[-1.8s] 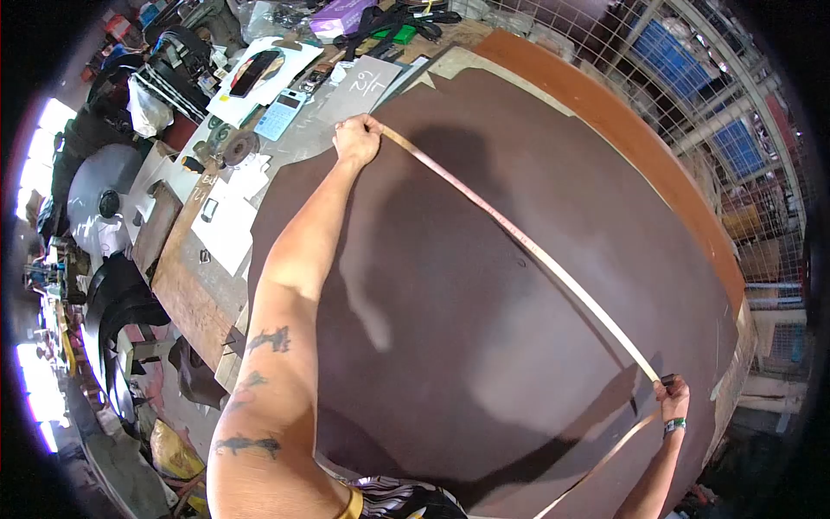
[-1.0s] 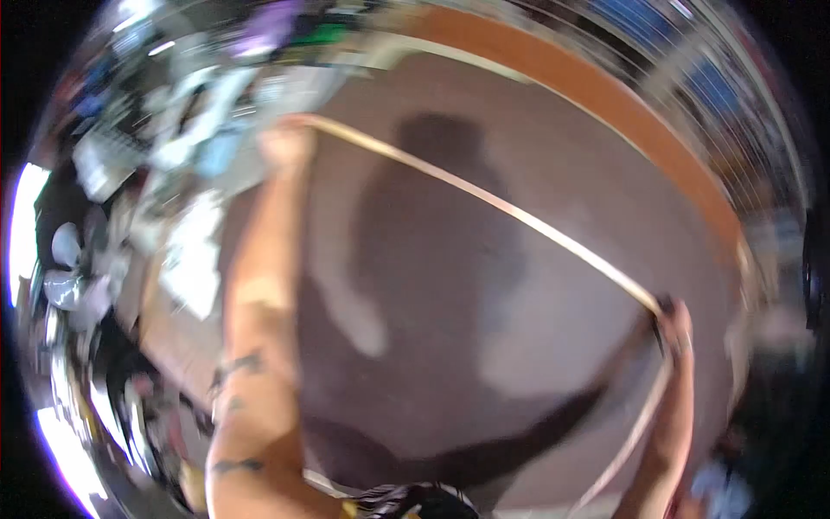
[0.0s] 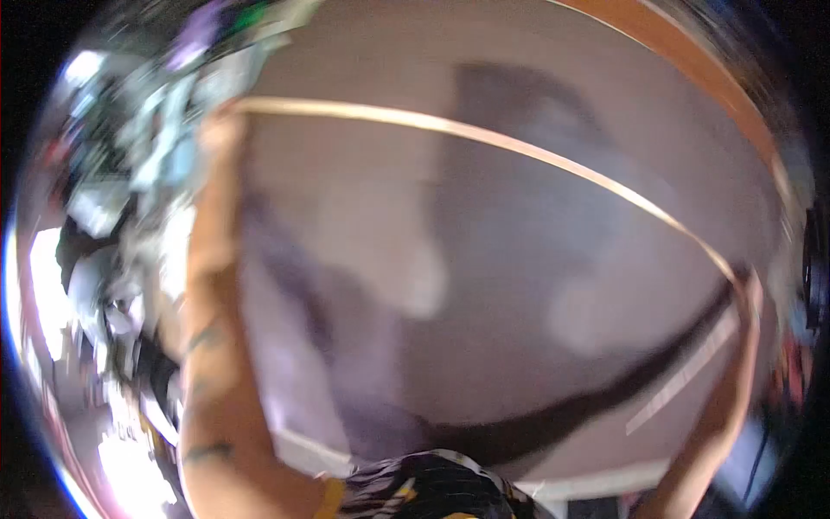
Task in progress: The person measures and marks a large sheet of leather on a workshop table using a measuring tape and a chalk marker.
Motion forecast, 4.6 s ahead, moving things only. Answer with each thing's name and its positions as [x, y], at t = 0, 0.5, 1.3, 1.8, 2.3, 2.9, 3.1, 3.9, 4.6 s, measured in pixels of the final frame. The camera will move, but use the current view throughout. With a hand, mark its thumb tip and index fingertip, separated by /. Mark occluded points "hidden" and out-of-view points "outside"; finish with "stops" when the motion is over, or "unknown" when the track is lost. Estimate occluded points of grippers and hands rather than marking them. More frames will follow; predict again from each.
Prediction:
measuring tape: [506, 143] [499, 175] [542, 210] [489, 161] [484, 138] [573, 175] [581, 174] [596, 174] [630, 179]
small dark chalk marker: [743, 274] [735, 294] [735, 305] [745, 283] [744, 265] [746, 263] [750, 261] [753, 263] hidden
left hand: [240, 108]/[233, 107] [229, 135]/[223, 137] [228, 147]/[223, 150] [235, 127]/[234, 131] [234, 111]/[230, 114] [228, 115]/[234, 111] [228, 114]/[230, 112] [260, 102]/[246, 99] [737, 289]/[739, 265]
right hand: [734, 275]/[737, 263] [728, 291]/[736, 284] [724, 312]/[737, 304] [732, 282]/[745, 275] [732, 262]/[744, 257] [733, 264]/[747, 259] [735, 262]/[753, 257] [737, 266]/[752, 263] [746, 275]/[753, 261]

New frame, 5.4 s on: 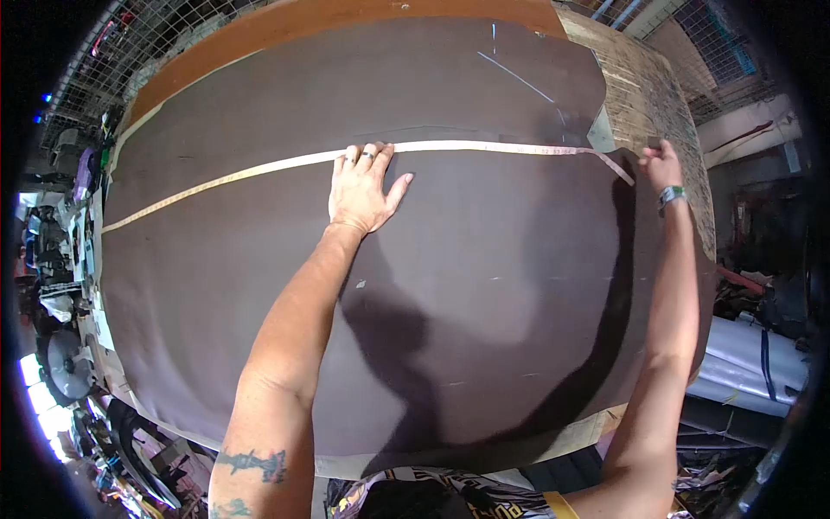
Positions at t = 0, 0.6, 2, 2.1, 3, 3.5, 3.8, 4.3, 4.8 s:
small dark chalk marker: hidden [506, 181] hidden hidden hidden outside [360, 512] [399, 448] [439, 388]
left hand: [407, 175]/[389, 147] [408, 176]/[388, 147] [400, 228]/[376, 180] [394, 307]/[369, 263] outside/[324, 517] outside/[333, 516] [351, 496]/[361, 494] [389, 432]/[398, 435] [429, 382]/[436, 388]
right hand: [641, 154]/[643, 142] [501, 187]/[508, 167] [515, 380]/[524, 365] [503, 399]/[517, 376] outside outside [359, 516]/[365, 510] [402, 455]/[413, 452] [444, 400]/[454, 397]

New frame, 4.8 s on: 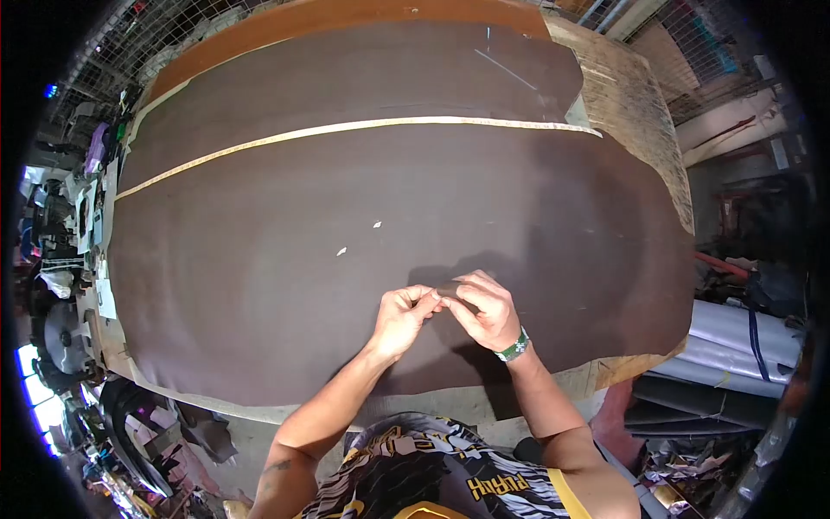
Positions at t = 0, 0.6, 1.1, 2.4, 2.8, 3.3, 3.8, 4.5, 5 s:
measuring tape: [353, 125] [353, 125] [353, 125] [330, 283] [317, 375] [249, 330] [252, 388] [267, 361] [279, 366]
small dark chalk marker: [447, 289] [507, 122] [487, 121] [469, 342] [422, 406] [504, 429] [560, 389] hidden hidden
left hand: [437, 294]/[443, 302] [452, 151]/[448, 128] [450, 143]/[442, 121] [411, 342]/[405, 345] [416, 440]/[413, 433] [245, 434]/[249, 425] [149, 403]/[150, 402] [141, 365]/[141, 367] [143, 371]/[141, 371]
right hand: [451, 301]/[460, 297] [504, 130]/[512, 127] [496, 123]/[495, 118] [484, 335]/[482, 342] [430, 415]/[431, 408] [494, 434]/[502, 427] [549, 382]/[550, 375] [554, 345]/[548, 342] [506, 376]/[521, 365]

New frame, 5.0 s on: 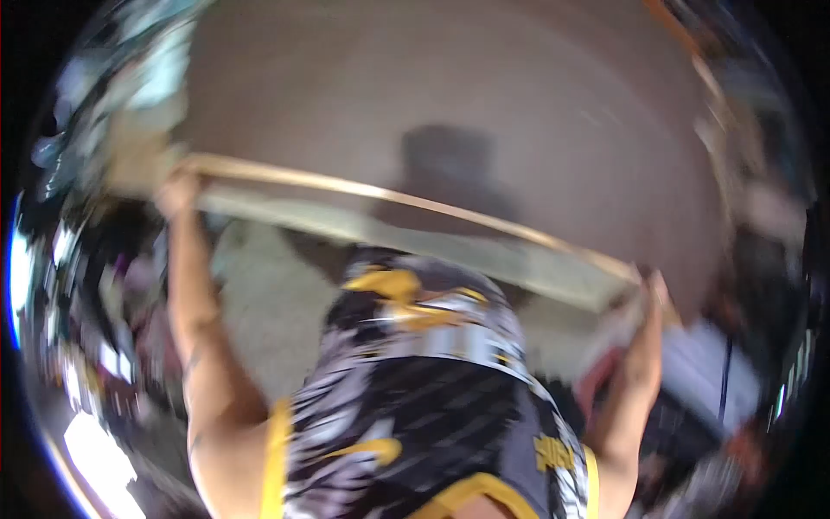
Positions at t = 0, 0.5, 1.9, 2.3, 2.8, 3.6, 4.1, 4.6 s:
measuring tape: [421, 204] [479, 221] [600, 252] [552, 232] [552, 232] [552, 232] [524, 222] [540, 234]
left hand: [194, 167]/[185, 171] [193, 158]/[185, 162] [635, 293]/[643, 283] [630, 292]/[639, 281] [627, 294]/[634, 283] [626, 293]/[633, 282] [626, 296]/[632, 284] [630, 289]/[630, 285]
right hand: [637, 278]/[644, 275] [640, 279]/[654, 273] [688, 304]/[689, 305] [668, 287]/[671, 276] [649, 274]/[656, 265] [645, 278]/[648, 274] [648, 273]/[650, 265] [677, 296]/[672, 296]

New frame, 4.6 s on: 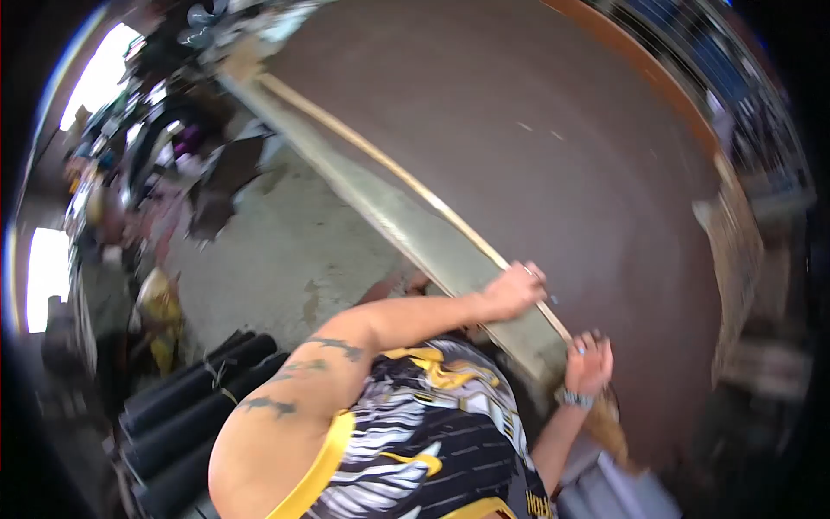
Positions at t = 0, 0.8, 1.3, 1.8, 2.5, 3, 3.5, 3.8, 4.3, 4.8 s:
measuring tape: [450, 215] [436, 227] [456, 255] [392, 223] [406, 108] [399, 65] [398, 70] [400, 72] [436, 110] [440, 118]
small dark chalk marker: [566, 298] [555, 300] [579, 336] [599, 368] [579, 195] [571, 145] [569, 147] [579, 168] [568, 136] [567, 149]
left hand: [532, 302]/[533, 297] [536, 299]/[540, 293] [542, 320]/[536, 313] [450, 254]/[443, 250] [303, 40]/[300, 41] [302, 9]/[297, 11] [314, 11]/[309, 12] stops
right hand: [606, 339]/[598, 335] [545, 307]/[558, 301] [556, 336]/[571, 326] [590, 365]/[600, 358] [571, 200]/[586, 194] [562, 148]/[571, 146] [560, 151]/[570, 150] [570, 170]/[581, 169] [551, 135]/[571, 141] [548, 148]/[573, 155]

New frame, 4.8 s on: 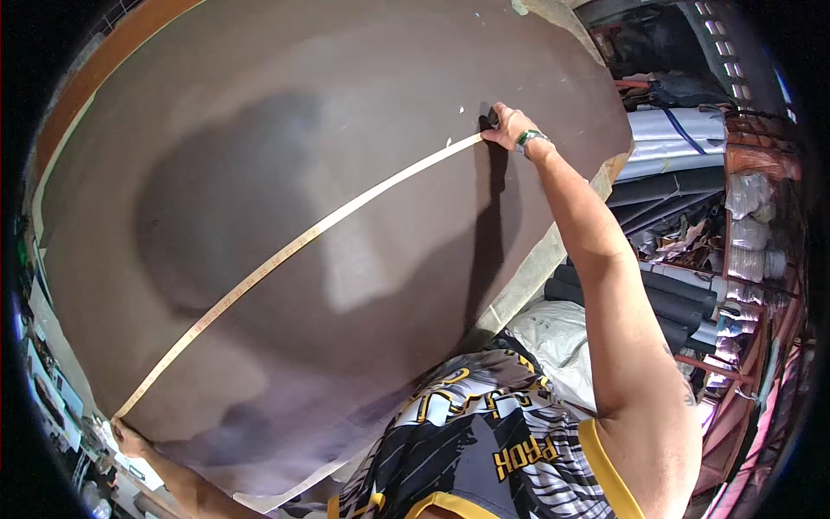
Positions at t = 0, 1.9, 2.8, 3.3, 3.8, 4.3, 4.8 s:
measuring tape: [311, 234] [226, 303] [237, 291] [350, 212] [396, 187] [411, 164] [393, 176]
small dark chalk marker: [492, 115] [511, 114] [520, 124] [506, 105] [517, 106] [488, 290] [478, 293]
left hand: [112, 415]/[114, 420] [116, 418]/[112, 425] [163, 365]/[136, 378] [211, 325]/[181, 325] [220, 322]/[202, 309] [222, 326]/[206, 315] [226, 328]/[211, 319]
right hand: [486, 135]/[495, 112] [501, 120]/[519, 108] [506, 129]/[519, 113] [502, 116]/[509, 101] [508, 112]/[515, 103] [488, 299]/[485, 280] [485, 306]/[472, 286]

